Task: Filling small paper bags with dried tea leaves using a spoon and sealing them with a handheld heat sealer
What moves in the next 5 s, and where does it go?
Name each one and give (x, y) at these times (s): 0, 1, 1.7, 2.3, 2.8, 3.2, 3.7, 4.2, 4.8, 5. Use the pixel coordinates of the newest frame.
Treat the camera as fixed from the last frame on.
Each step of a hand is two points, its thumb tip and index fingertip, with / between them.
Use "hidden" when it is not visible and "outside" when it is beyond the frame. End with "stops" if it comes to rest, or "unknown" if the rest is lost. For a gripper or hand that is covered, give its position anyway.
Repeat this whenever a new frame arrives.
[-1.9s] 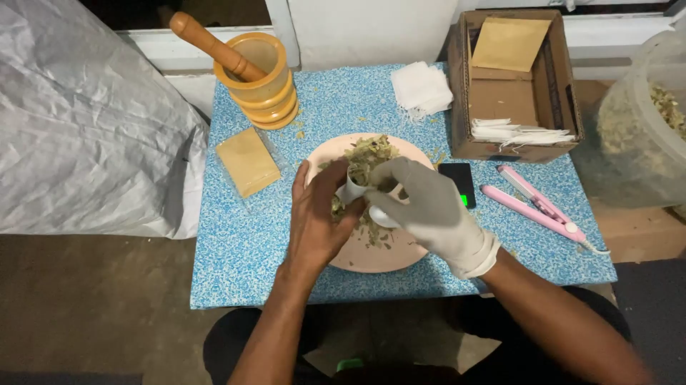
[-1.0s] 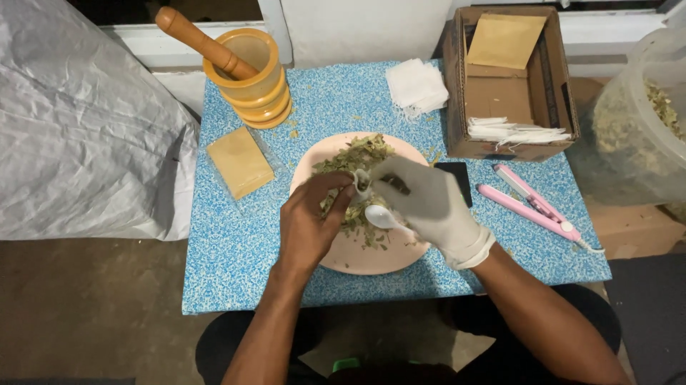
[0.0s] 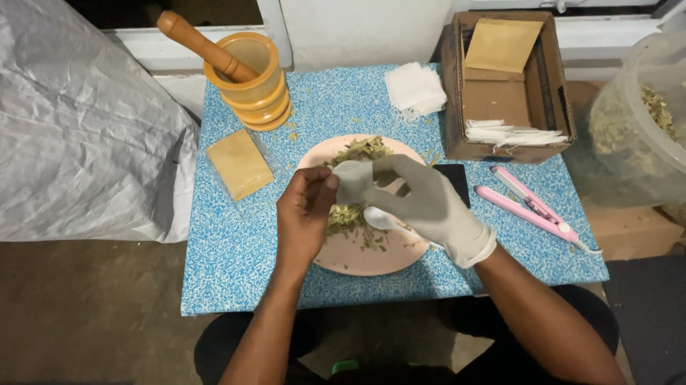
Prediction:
small white paper tea bag: (353, 182) (348, 196) (355, 189) (360, 200) (366, 200) (365, 196) (369, 196) (372, 196) (340, 181) (341, 182)
left hand: (331, 178)/(332, 172) (357, 206)/(346, 165) (349, 195)/(344, 156) (356, 202)/(355, 158) (357, 201)/(359, 160) (371, 215)/(360, 178) (369, 213)/(368, 182) (372, 220)/(366, 186) (347, 207)/(336, 166) (349, 206)/(337, 169)
right hand: (360, 193)/(370, 172) (361, 195)/(358, 185) (380, 185)/(374, 149) (374, 189)/(369, 180) (373, 193)/(374, 191) (364, 192)/(360, 184) (378, 194)/(383, 191) (378, 192)/(371, 163) (399, 220)/(406, 213) (398, 223)/(400, 212)

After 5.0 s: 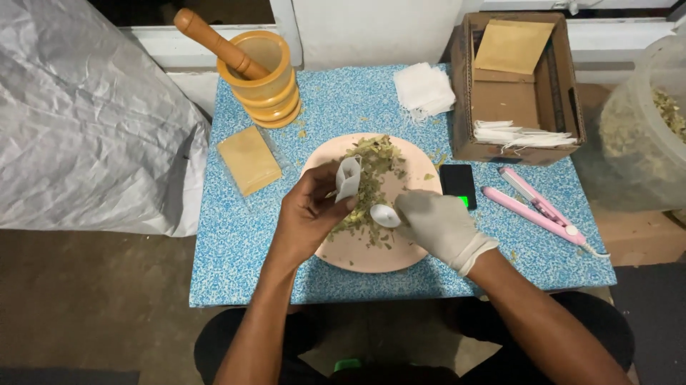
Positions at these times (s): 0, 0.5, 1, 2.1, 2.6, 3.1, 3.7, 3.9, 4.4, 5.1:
white plastic spoon: (390, 218) (495, 128) (441, 143) (412, 174) (393, 232) stops
small white paper tea bag: (347, 180) (373, 199) (374, 204) (341, 178) (353, 184) (467, 158) (463, 177) stops
left hand: (355, 204)/(344, 167) (367, 216)/(369, 184) (375, 220)/(378, 188) (341, 187)/(352, 173) (360, 200)/(361, 180) (359, 196)/(343, 147) (325, 178)/(310, 137) (326, 181)/(316, 143) (309, 209)/(300, 179) (299, 209)/(288, 183)
right hand: (403, 222)/(406, 212) (473, 146)/(471, 122) (426, 159)/(426, 144) (417, 194)/(417, 180) (391, 199)/(385, 174) (479, 169)/(475, 163) (494, 169)/(496, 167) (528, 138)/(517, 136) (510, 135)/(491, 134) (509, 133)/(492, 130)

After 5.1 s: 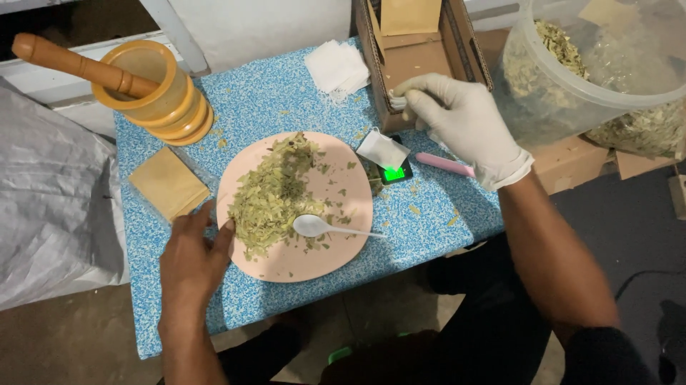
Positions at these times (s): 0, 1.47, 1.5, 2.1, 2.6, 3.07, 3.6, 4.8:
white plastic spoon: (324, 228) (324, 228) (324, 228) (324, 228) (318, 224) (332, 168) (313, 185) (323, 190)
small white paper tea bag: (383, 151) (376, 147) (376, 147) (294, 184) (259, 195) (270, 200) (281, 198) (290, 198)
left hand: (230, 224)/(213, 199) (196, 194)/(189, 166) (199, 194)/(191, 166) (315, 206)/(291, 173) (262, 211)/(243, 176) (266, 220)/(254, 194) (269, 214)/(266, 199) (275, 213)/(271, 179)
right hand: (411, 97)/(395, 97) (392, 155)/(397, 151) (392, 154)/(397, 151) (316, 190)/(311, 180) (337, 223)/(350, 211) (357, 168)/(357, 161) (323, 180)/(326, 178) (339, 185)/(334, 181)

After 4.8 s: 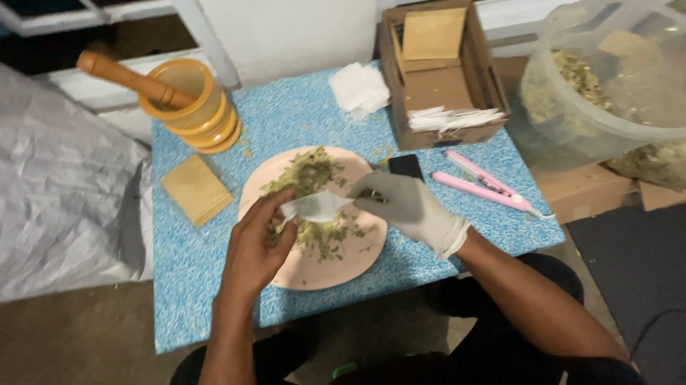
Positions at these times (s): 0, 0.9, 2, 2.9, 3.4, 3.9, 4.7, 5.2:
small white paper tea bag: (310, 207) (305, 211) (284, 211) (306, 214) (291, 205) (299, 211) (294, 209) (290, 218)
left hand: (295, 221)/(294, 188) (295, 218)/(296, 199) (267, 210)/(274, 200) (291, 218)/(289, 197) (272, 207)/(278, 197) (280, 200)/(290, 211) (287, 206)/(286, 223) (280, 206)/(295, 201)
right hand: (357, 199)/(352, 194) (354, 205)/(350, 197) (362, 198)/(362, 192) (352, 207)/(347, 201) (370, 199)/(364, 190) (354, 204)/(355, 193) (352, 211)/(348, 201) (350, 210)/(346, 199)

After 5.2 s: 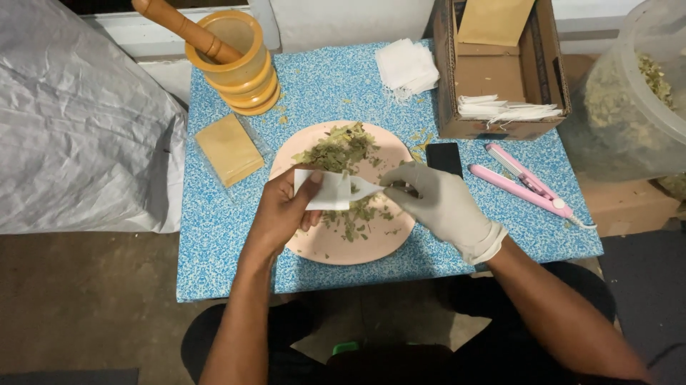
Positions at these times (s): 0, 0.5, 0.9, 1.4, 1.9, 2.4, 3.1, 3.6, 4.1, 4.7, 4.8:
white plastic spoon: (369, 189) (369, 189) (367, 189) (362, 193) (372, 182) (367, 199) (363, 211) stops
small white paper tea bag: (324, 190) (325, 183) (331, 187) (328, 190) (309, 180) (309, 173) (337, 169) (356, 166) (360, 170) (359, 156) (355, 153)
left hand: (316, 177)/(331, 174) (330, 188)/(322, 156) (330, 187)/(330, 173) (321, 174)/(323, 165) (291, 167)/(304, 164) (291, 162)/(312, 161) (305, 162)/(326, 226) (334, 175)/(339, 168) (344, 176)/(345, 172) (336, 163)/(335, 160) (331, 162)/(334, 158)
right hand: (386, 191)/(382, 180) (384, 192)/(384, 179) (383, 190)/(380, 179) (382, 194)/(375, 187) (394, 186)/(391, 176) (366, 195)/(392, 186) (350, 154)/(341, 142) (375, 148)/(368, 144) (373, 151)/(370, 148) (375, 117)/(362, 121) (366, 147)/(365, 136)

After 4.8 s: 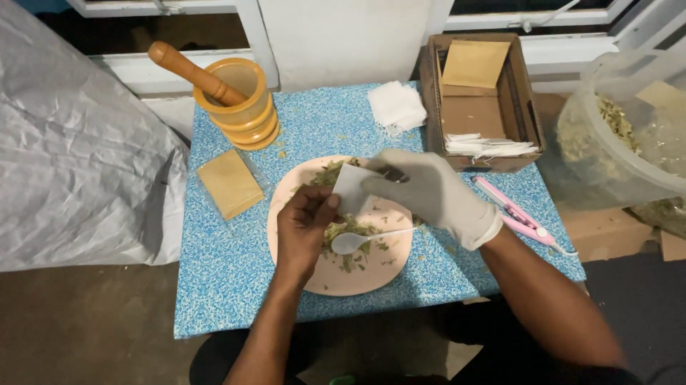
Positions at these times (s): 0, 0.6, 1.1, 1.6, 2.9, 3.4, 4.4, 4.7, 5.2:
small white paper tea bag: (355, 189) (344, 193) (362, 202) (516, 104) (502, 143) (499, 142) (411, 207) (373, 234) (356, 202)
left hand: (333, 197)/(334, 193) (348, 206)/(343, 181) (363, 216)/(348, 183) (314, 197)/(303, 165) (319, 196)/(317, 171) (323, 197)/(321, 173) (340, 191)/(380, 201) (350, 208)/(396, 226) (352, 214)/(329, 168)
right hand: (366, 185)/(364, 174) (353, 186)/(348, 172) (365, 206)/(360, 192) (501, 109)/(505, 108) (492, 136)/(494, 135) (503, 136)/(492, 136) (421, 183)/(379, 181) (376, 219)/(356, 216) (384, 179)/(382, 200)

